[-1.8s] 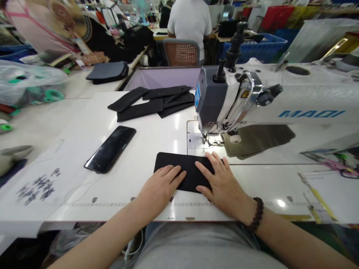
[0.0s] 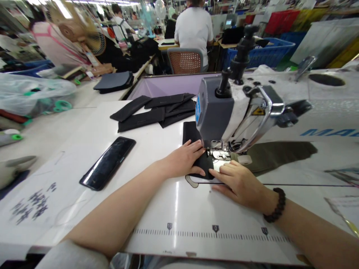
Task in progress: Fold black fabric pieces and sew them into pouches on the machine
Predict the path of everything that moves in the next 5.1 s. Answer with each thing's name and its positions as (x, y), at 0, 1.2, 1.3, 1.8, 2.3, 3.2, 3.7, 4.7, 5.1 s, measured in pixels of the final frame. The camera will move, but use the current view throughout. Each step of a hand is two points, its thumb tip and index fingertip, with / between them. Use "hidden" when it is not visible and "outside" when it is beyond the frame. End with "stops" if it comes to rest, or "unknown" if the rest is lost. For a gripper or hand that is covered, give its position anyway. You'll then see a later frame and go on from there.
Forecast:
black folded fabric pouch: (196, 149) (197, 150) (197, 150) (197, 149) (198, 149) (197, 150) (197, 150) (194, 140) (193, 135)
left hand: (206, 175)/(208, 150) (207, 178)/(203, 178) (208, 177)/(204, 177) (205, 174)/(204, 179) (202, 171)/(205, 176) (206, 173)/(209, 179) (207, 176)/(209, 179) (206, 168)/(208, 168) (203, 159)/(206, 160)
right hand: (214, 186)/(210, 174) (219, 192)/(215, 184) (219, 191)/(215, 182) (218, 192)/(213, 180) (216, 194)/(212, 178) (213, 194)/(212, 180) (215, 198)/(213, 184) (213, 179)/(212, 165) (213, 174)/(211, 160)

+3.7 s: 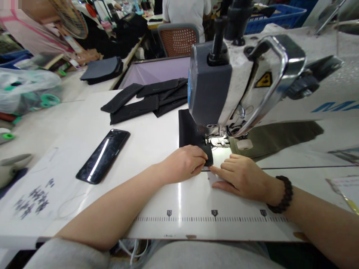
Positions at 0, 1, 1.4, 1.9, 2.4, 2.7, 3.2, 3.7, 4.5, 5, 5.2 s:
black folded fabric pouch: (194, 138) (190, 127) (189, 122) (188, 121) (175, 159) (174, 160) (175, 149) (173, 138) (170, 133) (197, 170) (198, 171)
left hand: (204, 164)/(207, 167) (204, 156)/(206, 156) (200, 147)/(203, 148) (201, 147)/(203, 148) (206, 178)/(207, 172) (205, 178)/(208, 171) (202, 168)/(207, 160) (200, 153)/(203, 150) (187, 143)/(194, 134) (165, 155)/(166, 132) (194, 177)/(198, 166)
right hand: (213, 185)/(211, 171) (211, 167)/(210, 153) (211, 161)/(209, 148) (211, 162)/(209, 148) (216, 177)/(212, 167) (215, 183)/(213, 173) (213, 170)/(212, 162) (213, 164)/(210, 153) (213, 164)/(211, 154) (216, 164)/(211, 155) (218, 165)/(212, 157)

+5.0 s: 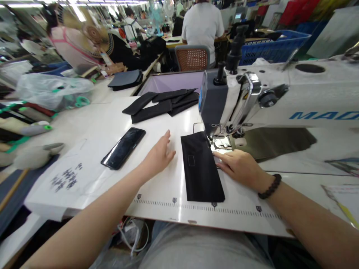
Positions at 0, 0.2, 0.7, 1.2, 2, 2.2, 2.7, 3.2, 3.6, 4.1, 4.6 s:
black folded fabric pouch: (201, 167) (202, 166) (200, 147) (200, 141) (200, 139) (200, 139) (199, 134) (197, 127) (197, 126) (181, 148) (182, 153)
left hand: (175, 150)/(177, 131) (198, 170)/(202, 162) (210, 158)/(207, 149) (209, 151)/(207, 143) (208, 149)/(207, 142) (208, 154)/(207, 152) (208, 156)/(208, 156) (207, 145)/(206, 148) (207, 144)/(207, 146) (211, 163)/(205, 158) (212, 166)/(205, 161)

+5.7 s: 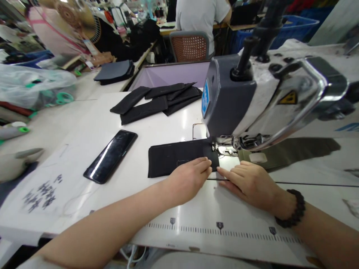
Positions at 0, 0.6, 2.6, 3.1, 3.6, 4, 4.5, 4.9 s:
black folded fabric pouch: (182, 157) (182, 141) (180, 115) stops
black fabric piece with olive side: (293, 151) (293, 151) (283, 147) (340, 179) outside (227, 245) (200, 195) (198, 192)
left hand: (208, 177)/(212, 170) (207, 155)/(210, 154) unknown
right hand: (222, 182)/(219, 173) (220, 170)/(217, 160) (278, 159)/(273, 163) outside outside outside/(261, 258) (240, 197)/(240, 174) (232, 197)/(225, 183)

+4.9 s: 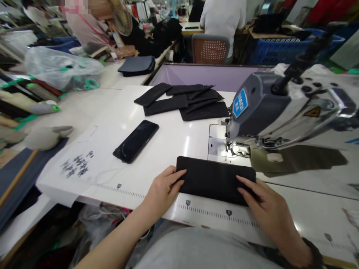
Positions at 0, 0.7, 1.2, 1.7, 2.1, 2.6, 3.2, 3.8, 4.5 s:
black fabric piece with olive side: (215, 179) (215, 179) (216, 179) (211, 178) (210, 176) (211, 177) (214, 177) (211, 177) (208, 177)
left hand: (180, 180)/(189, 173) (182, 178)/(188, 169) (182, 178)/(188, 168) (182, 175)/(187, 168) (184, 174)/(187, 168) (187, 174)/(187, 167) (193, 174)/(204, 173) (223, 186)/(217, 172) (189, 181)/(188, 160)
right hand: (242, 189)/(236, 177) (238, 186)/(237, 175) (237, 185)/(237, 174) (238, 183)/(234, 173) (240, 182)/(235, 172) (241, 178)/(235, 170) (243, 174)/(236, 171) (228, 183)/(219, 173) (220, 188)/(216, 168)

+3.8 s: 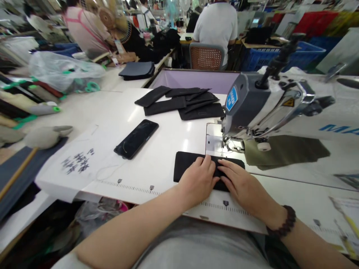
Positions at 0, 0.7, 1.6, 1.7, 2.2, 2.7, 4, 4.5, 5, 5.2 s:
black fabric piece with olive side: (209, 171) (206, 171) (213, 141) (214, 141) (214, 139) (214, 139) (211, 124) (210, 123) (197, 153) (197, 153)
left hand: (219, 178)/(214, 167) (188, 176)/(186, 155) (222, 158)/(220, 149) (221, 158)/(220, 148) (218, 155)/(221, 146) (218, 155)/(221, 146) (220, 146)/(218, 148) (220, 147)/(218, 146) (218, 168)/(219, 167) (221, 172)/(222, 171)
right hand: (224, 175)/(216, 167) (217, 181)/(213, 162) (234, 166)/(227, 160) (232, 165)/(226, 159) (229, 166)/(223, 159) (227, 167)/(223, 159) (227, 160)/(224, 152) (228, 159)/(224, 151) (231, 172)/(226, 167) (230, 173)/(226, 168)

